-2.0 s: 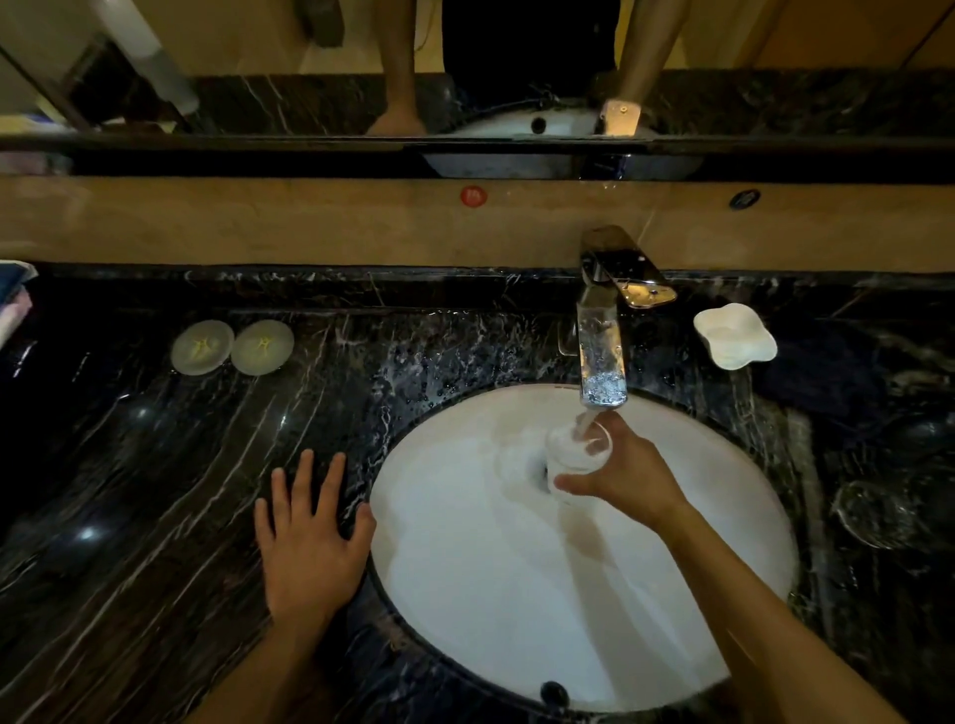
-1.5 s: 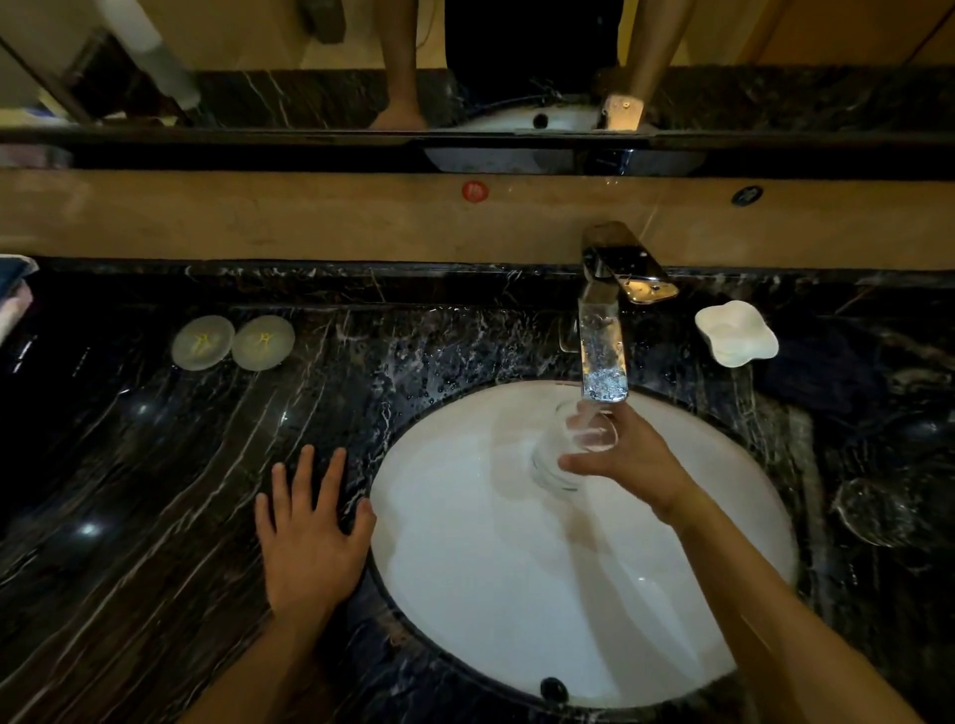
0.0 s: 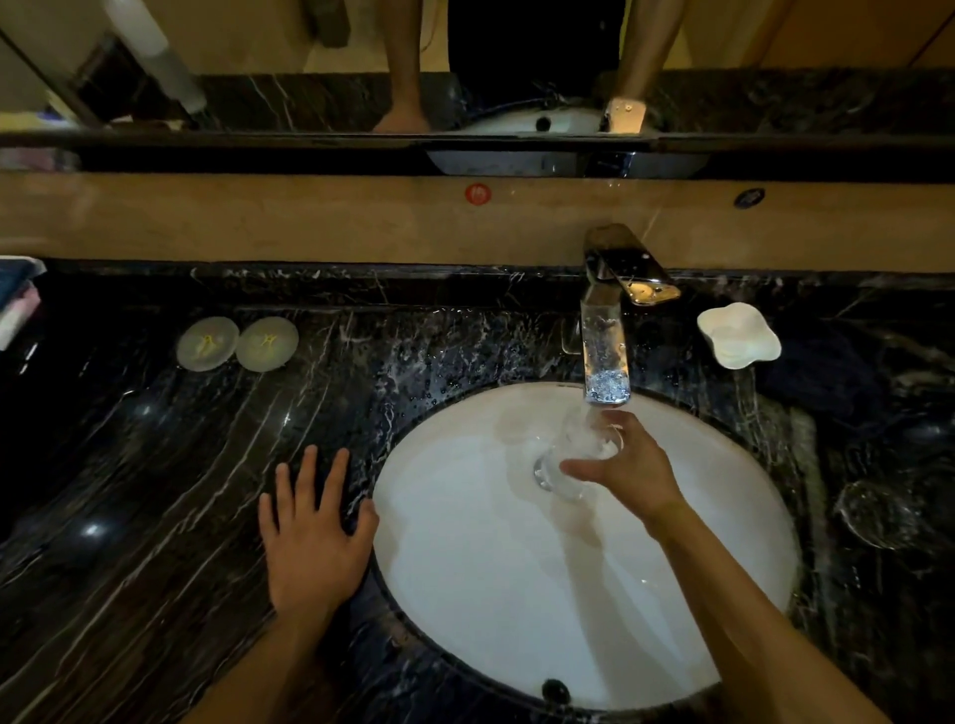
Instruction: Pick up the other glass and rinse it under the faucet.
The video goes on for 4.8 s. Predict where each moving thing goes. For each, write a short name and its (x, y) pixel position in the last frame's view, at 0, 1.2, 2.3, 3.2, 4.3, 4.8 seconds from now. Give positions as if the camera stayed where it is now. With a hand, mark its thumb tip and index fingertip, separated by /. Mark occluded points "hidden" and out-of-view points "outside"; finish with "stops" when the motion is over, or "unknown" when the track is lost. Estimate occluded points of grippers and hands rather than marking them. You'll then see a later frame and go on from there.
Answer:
clear drinking glass: (582, 452) (577, 451) (621, 445) (575, 448) (581, 452) (566, 453)
right hand: (559, 469)/(596, 419) (566, 447)/(585, 417) (627, 415)/(557, 428) (560, 451)/(583, 413) (560, 458)/(594, 420) (571, 430)/(565, 436)

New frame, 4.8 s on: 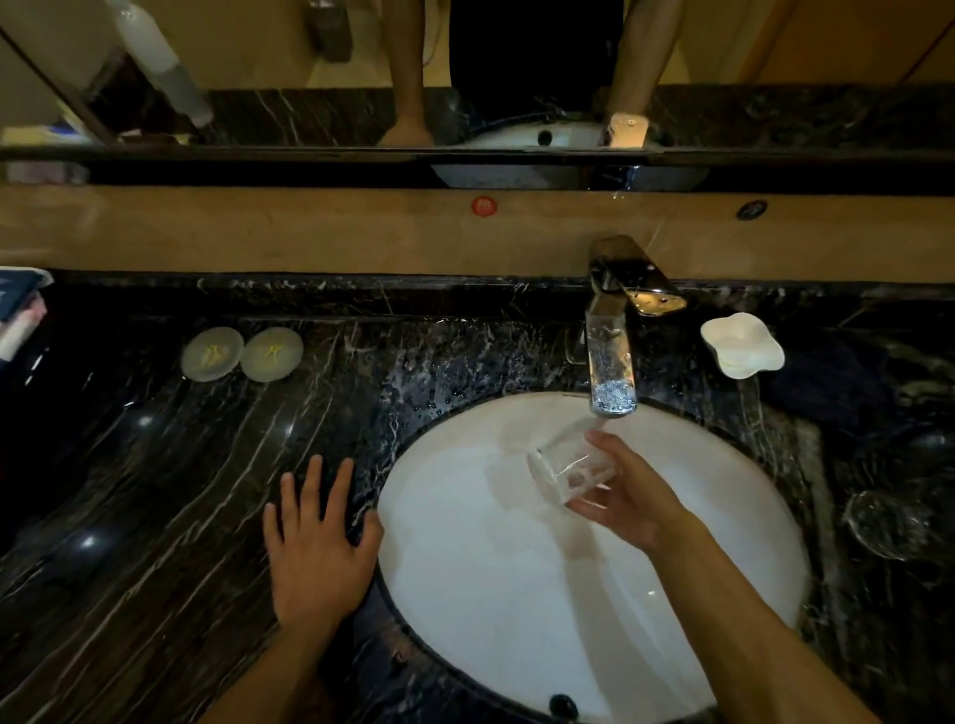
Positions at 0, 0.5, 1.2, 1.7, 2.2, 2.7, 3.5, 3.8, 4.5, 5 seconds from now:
clear drinking glass: (571, 463) (592, 423) (583, 470) (583, 433) (625, 519) (676, 574) (702, 613) (758, 617) outside outside
left hand: (371, 514)/(343, 467) (371, 513)/(343, 466) (371, 514)/(343, 467) (372, 514)/(344, 467) (371, 514)/(344, 467) (436, 454)/(413, 418) (628, 392)/(663, 301) (665, 420)/(676, 326) outside/(904, 673) outside/(908, 670)
right hand: (577, 440)/(570, 446) (619, 404)/(564, 427) (577, 442)/(571, 438) (600, 399)/(560, 415) (638, 480)/(578, 507) (685, 534)/(630, 561) (732, 569)/(683, 609) (815, 607)/(758, 598) outside outside

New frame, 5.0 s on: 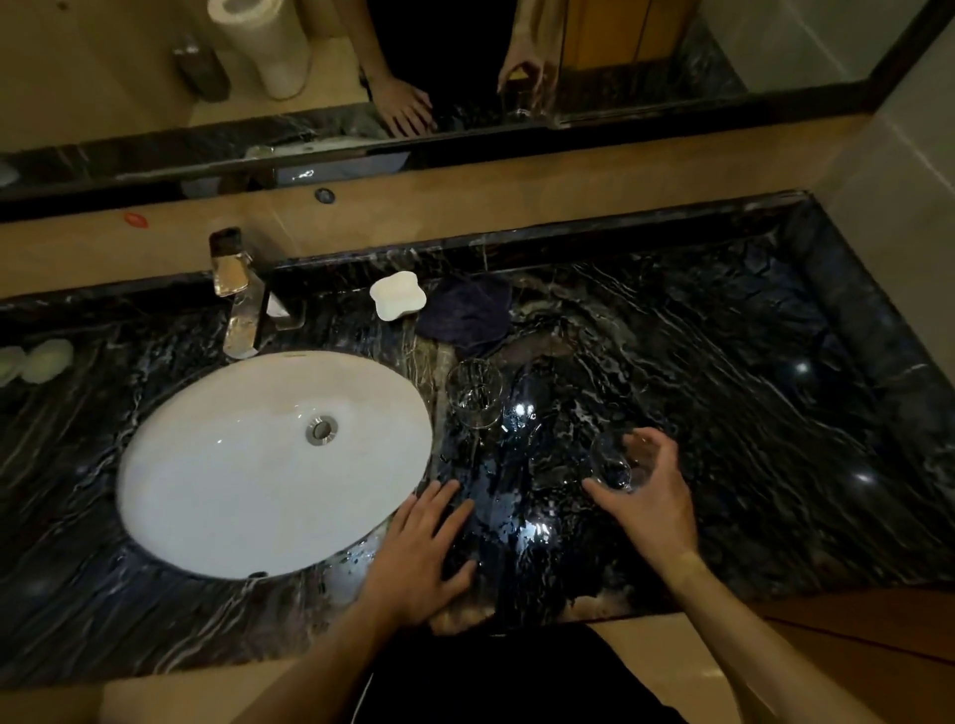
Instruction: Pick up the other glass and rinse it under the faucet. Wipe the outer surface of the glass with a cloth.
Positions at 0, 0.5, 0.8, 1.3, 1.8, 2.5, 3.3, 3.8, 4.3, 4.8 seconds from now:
clear drinking glass: (479, 393) (479, 393) (479, 393) (503, 415) (509, 398) (511, 437) (506, 488) (493, 418) (506, 416) (517, 384)
dark navy cloth: (466, 311) (466, 311) (466, 311) (484, 317) (460, 302) (469, 408) (503, 505) (484, 433) (501, 423) (509, 383)
left hand: (479, 560)/(471, 500) (443, 476)/(446, 478) (430, 342)/(436, 335) (454, 296)/(443, 268) (437, 280)/(437, 278) (485, 432)/(466, 408) (493, 531)/(509, 511) (519, 494)/(523, 406) (491, 462)/(512, 429) (545, 397)/(542, 373)
right hand: (580, 485)/(629, 433) (499, 450)/(533, 387) (453, 421)/(499, 364) (467, 437)/(506, 385) (475, 431)/(511, 365) (488, 474)/(503, 393) (486, 543)/(442, 450) (510, 363)/(490, 374) (487, 355)/(470, 407) (535, 334)/(511, 342)

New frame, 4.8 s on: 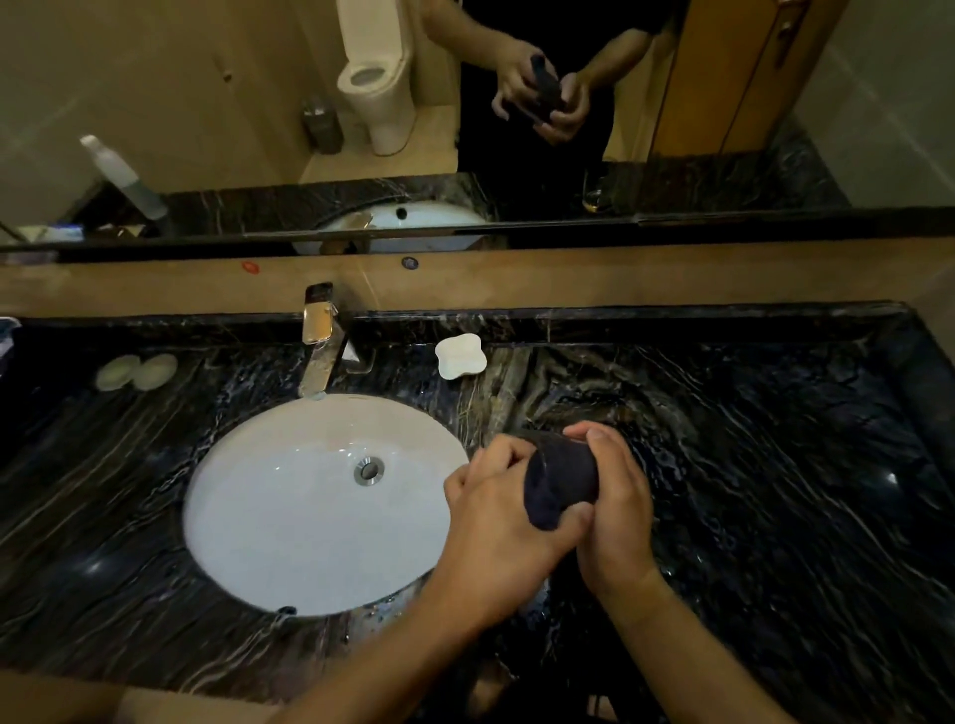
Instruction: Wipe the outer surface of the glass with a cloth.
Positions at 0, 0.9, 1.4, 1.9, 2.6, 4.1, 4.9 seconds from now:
clear drinking glass: (564, 475) (554, 500) (561, 519) (557, 477) (552, 481) (539, 492) (541, 504)
dark navy cloth: (557, 481) (536, 512) (558, 546) (550, 481) (538, 498) (525, 504) (526, 513)
left hand: (591, 504)/(591, 480) (550, 546)/(566, 501) (552, 564)/(585, 537) (570, 517)/(578, 480) (568, 518)/(576, 490) (563, 533)/(568, 497) (567, 549)/(574, 513)
right hand: (589, 430)/(563, 436) (574, 464)/(549, 443) (549, 463)/(539, 480) (581, 430)/(562, 410) (583, 445)/(563, 438) (574, 460)/(549, 452) (585, 465)/(560, 453)

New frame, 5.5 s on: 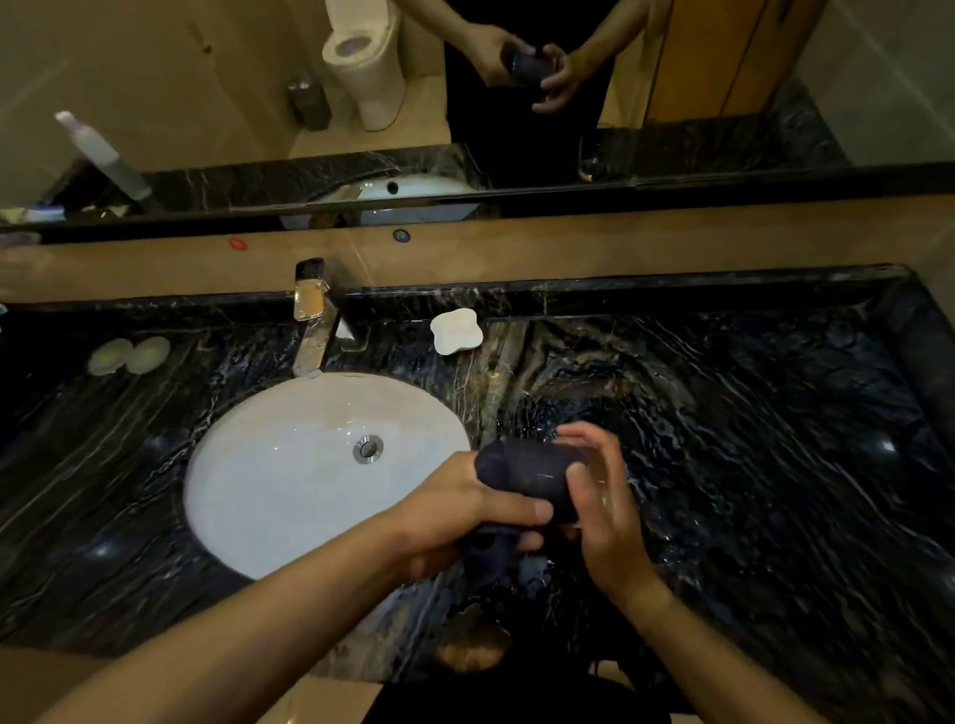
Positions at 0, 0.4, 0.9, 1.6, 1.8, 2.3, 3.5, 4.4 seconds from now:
clear drinking glass: (546, 479) (556, 529) (552, 493) (570, 521) (564, 494) (559, 503) (593, 451) (563, 461)
dark navy cloth: (518, 490) (547, 543) (559, 513) (557, 540) (546, 505) (544, 529) (554, 441) (528, 413)
left hand: (548, 520)/(565, 478) (518, 545)/(559, 531) (551, 529)/(564, 512) (545, 553)/(572, 533) (559, 531)/(557, 513) (535, 543)/(545, 529) (577, 472)/(570, 387) (538, 409)/(554, 379)
right hand: (572, 463)/(556, 435) (547, 474)/(549, 520) (564, 446)/(549, 455) (546, 472)/(541, 500) (572, 444)/(550, 451) (545, 443)/(525, 470) (589, 398)/(571, 413) (586, 406)/(537, 405)

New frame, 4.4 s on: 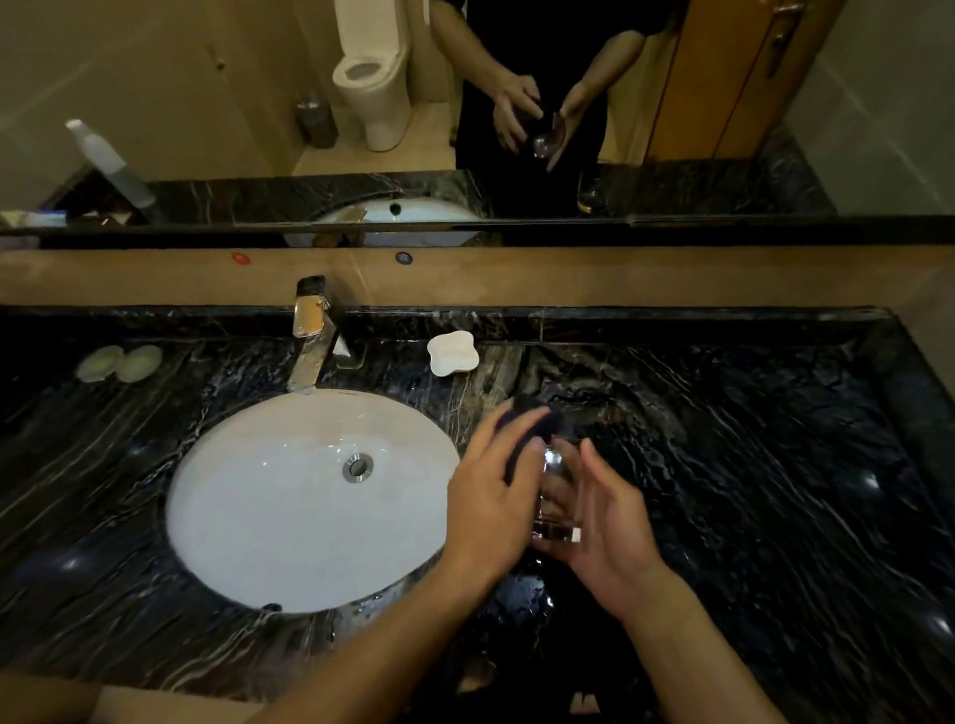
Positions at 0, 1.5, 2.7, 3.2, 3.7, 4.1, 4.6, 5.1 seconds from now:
clear drinking glass: (557, 490) (568, 478) (561, 477) (540, 474) (557, 470) (539, 483) (550, 470) (546, 492)
dark navy cloth: (524, 440) (530, 476) (532, 478) (500, 466) (548, 479) (500, 475) (554, 493) (512, 487)
left hand: (535, 437)/(551, 408) (547, 501)/(553, 447) (552, 504)/(558, 440) (492, 404)/(519, 386) (551, 510)/(554, 449) (491, 418)/(512, 389) (568, 535)/(576, 471) (498, 438)/(519, 407)
right hand: (581, 436)/(532, 433) (588, 406)/(517, 427) (583, 412)/(500, 430) (559, 412)/(520, 421) (589, 409)/(512, 445) (566, 431)/(505, 454) (604, 405)/(519, 453) (566, 438)/(506, 459)

